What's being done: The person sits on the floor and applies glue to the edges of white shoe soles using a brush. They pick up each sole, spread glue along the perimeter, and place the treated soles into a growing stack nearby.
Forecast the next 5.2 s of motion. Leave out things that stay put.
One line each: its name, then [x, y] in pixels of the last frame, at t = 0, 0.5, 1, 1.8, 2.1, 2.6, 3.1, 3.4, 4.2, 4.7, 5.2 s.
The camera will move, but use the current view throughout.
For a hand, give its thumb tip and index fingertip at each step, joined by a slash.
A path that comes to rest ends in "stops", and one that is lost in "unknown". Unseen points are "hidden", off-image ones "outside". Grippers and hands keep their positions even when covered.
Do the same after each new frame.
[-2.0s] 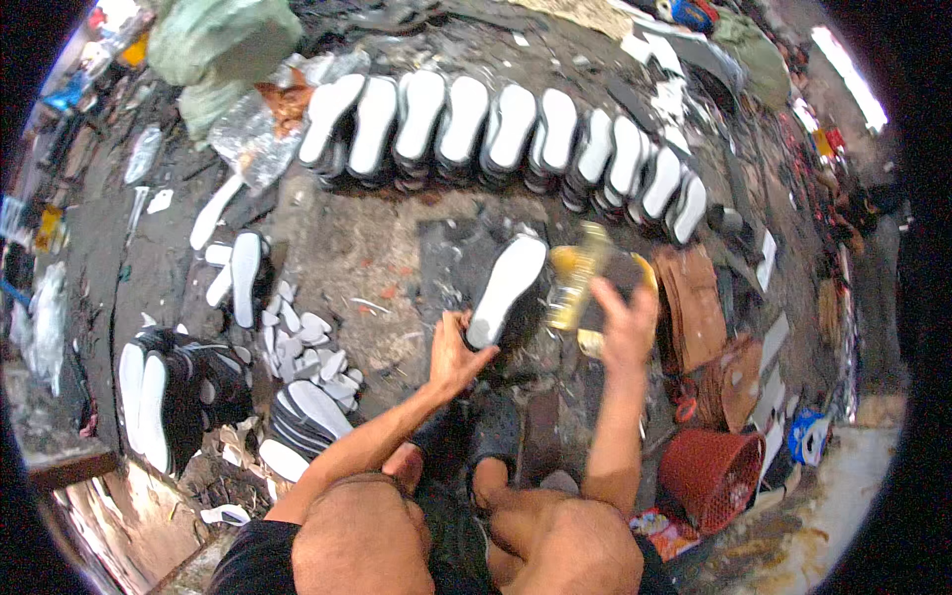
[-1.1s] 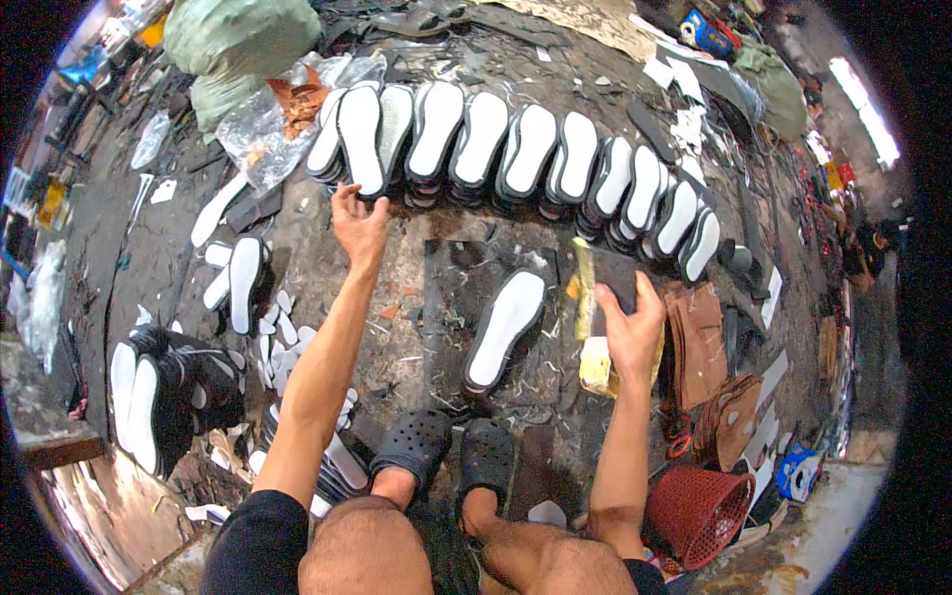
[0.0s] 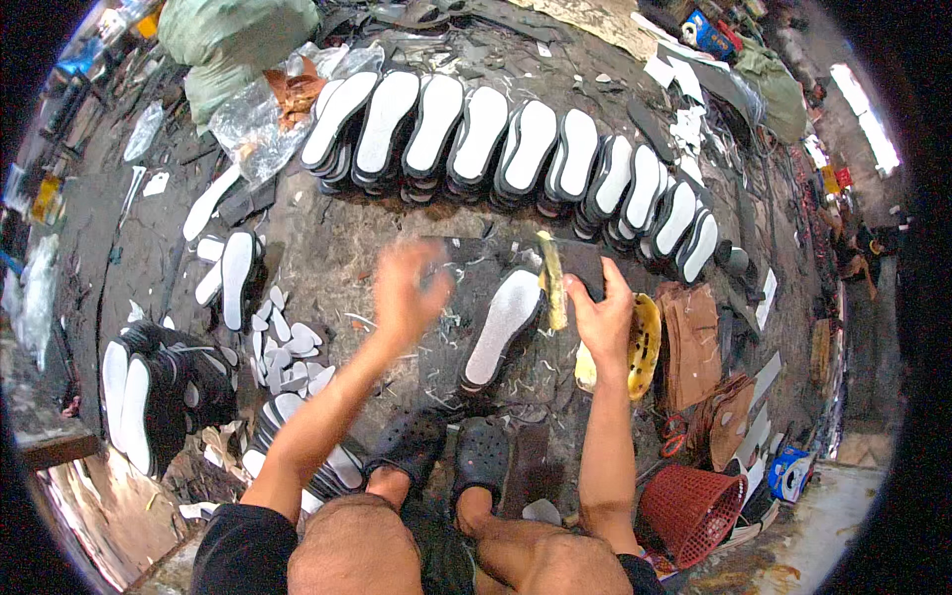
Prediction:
dark flat glue spreader: [570, 278] [465, 296] [500, 343] [456, 363] [599, 355] [624, 354] [567, 285] [497, 302] [480, 332] [538, 376] [638, 360]
white sole with black rim: [503, 327] [503, 327] [503, 327] [503, 327] [508, 329] [446, 120] stops
white sole with black rim: hidden hidden hidden hidden hidden [506, 330] [506, 330] [506, 330] [506, 330] [506, 330] [497, 156]
left hand: [442, 275]/[438, 253] [481, 392]/[491, 371] [478, 388]/[487, 366] [386, 343]/[387, 325] [457, 371]/[443, 325] [447, 190]/[405, 130] [486, 389]/[482, 358] [480, 390]/[481, 363] [469, 388]/[465, 361] [426, 351]/[420, 321] [493, 229]/[454, 163]
right hand: [573, 279]/[588, 262] [489, 293]/[477, 284] [523, 347]/[520, 328] [470, 384]/[454, 370] [588, 363]/[599, 343] [618, 356]/[629, 342] [571, 295]/[583, 270] [509, 317]/[501, 295] [500, 349]/[482, 333] [543, 383]/[535, 365] [638, 363]/[647, 346]

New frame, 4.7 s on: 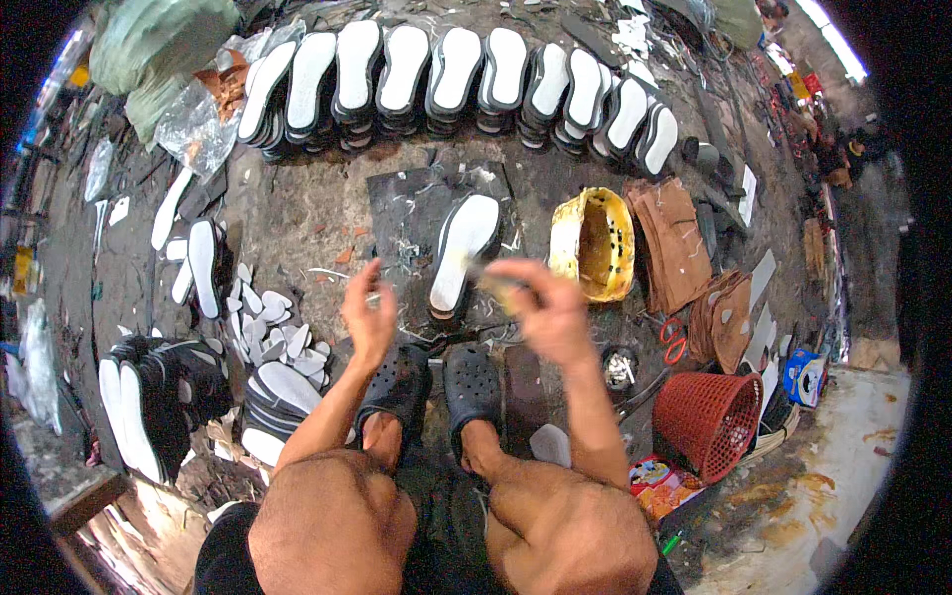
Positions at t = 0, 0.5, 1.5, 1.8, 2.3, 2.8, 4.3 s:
dark flat glue spreader: [500, 284] [607, 251] [461, 203] [452, 210] [424, 324] [516, 237] [565, 265]
white sole with black rim: [463, 253] [417, 82] [410, 63] stops
white sole with black rim: hidden [454, 257] [454, 257] [454, 257] [454, 257] [448, 253] [466, 61]
left hand: [392, 290]/[378, 260] [431, 154]/[378, 100] [456, 327]/[451, 294] [456, 321]/[451, 290] [350, 273]/[346, 258] [448, 317]/[404, 261] [211, 273]/[210, 212]
right hand: [507, 291]/[493, 272] [606, 254]/[614, 235] [474, 214]/[474, 196] [475, 215]/[462, 204] [451, 329]/[434, 321] [535, 237]/[544, 220] [567, 265]/[593, 241]

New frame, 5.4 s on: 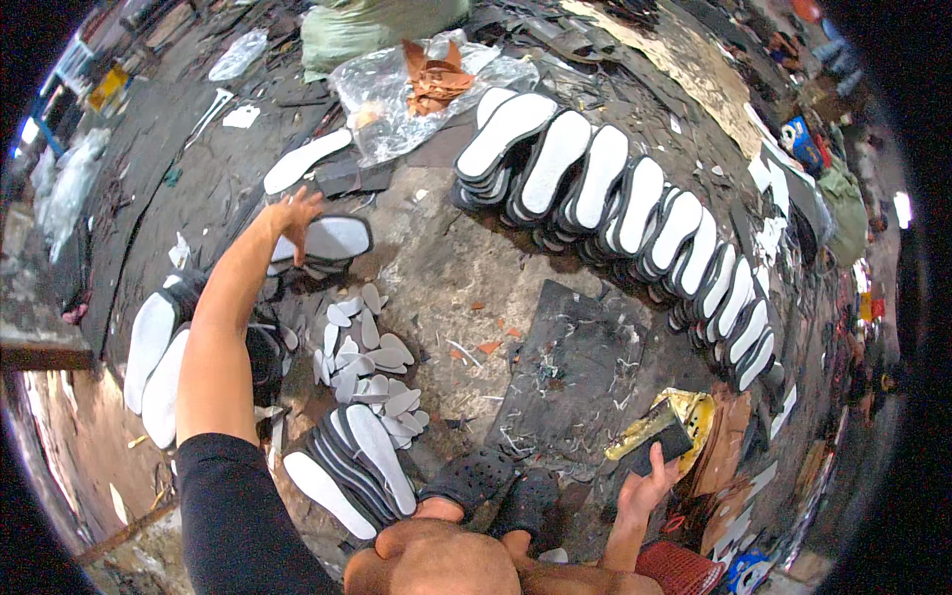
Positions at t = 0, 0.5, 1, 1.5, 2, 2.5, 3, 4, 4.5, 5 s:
dark flat glue spreader: [653, 442] [662, 459] [681, 464] [698, 490] [695, 472] [659, 400] [656, 438] [610, 419] [663, 383] [609, 317]
small stack of white and black soles: [315, 242] [312, 254] [460, 237] [579, 402] [603, 398] [583, 325] [560, 353] [540, 339] [575, 370] [576, 373]
white sole with black rim: hidden hidden hidden hidden hidden hidden hidden [567, 354] [602, 384] [606, 386]
left hand: [293, 267]/[321, 212] [298, 292]/[334, 213] [418, 273]/[473, 179] [582, 401]/[630, 375] [568, 405]/[598, 362] [561, 349]/[542, 294] [553, 394]/[524, 344] [544, 352]/[519, 315] [573, 382]/[555, 334] [538, 423]/[543, 392]
right hand: [657, 447]/[676, 433] [665, 466]/[685, 448] [682, 471]/[700, 455] [698, 498]/[713, 488] [698, 481]/[709, 471] [663, 404]/[672, 389] [656, 446]/[669, 429] [618, 424]/[622, 409] [661, 388]/[676, 370] [610, 335]/[619, 314]

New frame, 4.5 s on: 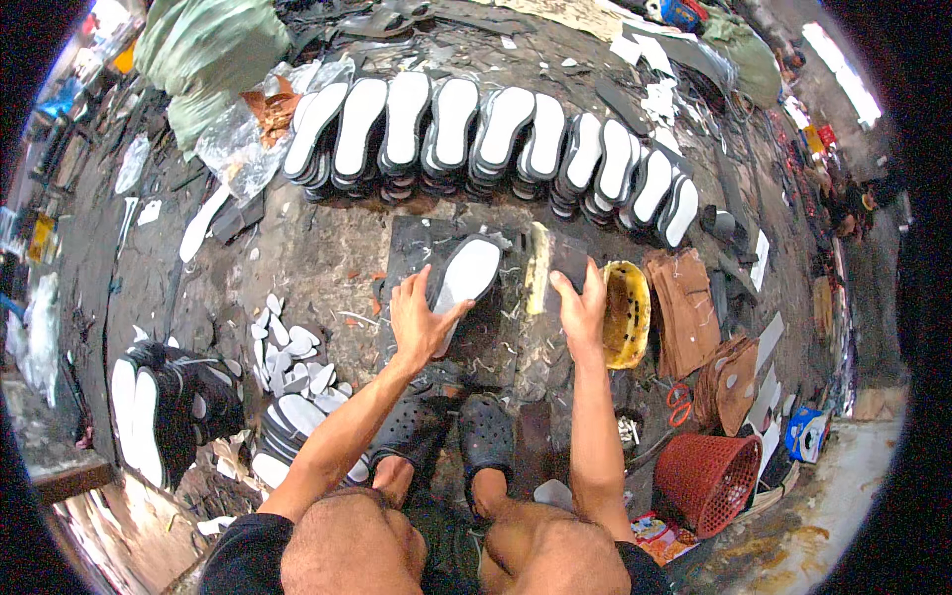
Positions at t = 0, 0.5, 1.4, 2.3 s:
dark flat glue spreader: [556, 269] [470, 232] [420, 332] [650, 348]
white sole with black rim: [461, 289] [455, 287] [455, 287] [560, 127]
left hand: [465, 305]/[427, 269] [451, 357]/[438, 325] [365, 324]/[362, 308] [546, 181]/[514, 126]
right hand: [553, 274]/[567, 252] [479, 247]/[479, 224] [445, 349]/[427, 335] [647, 353]/[656, 345]

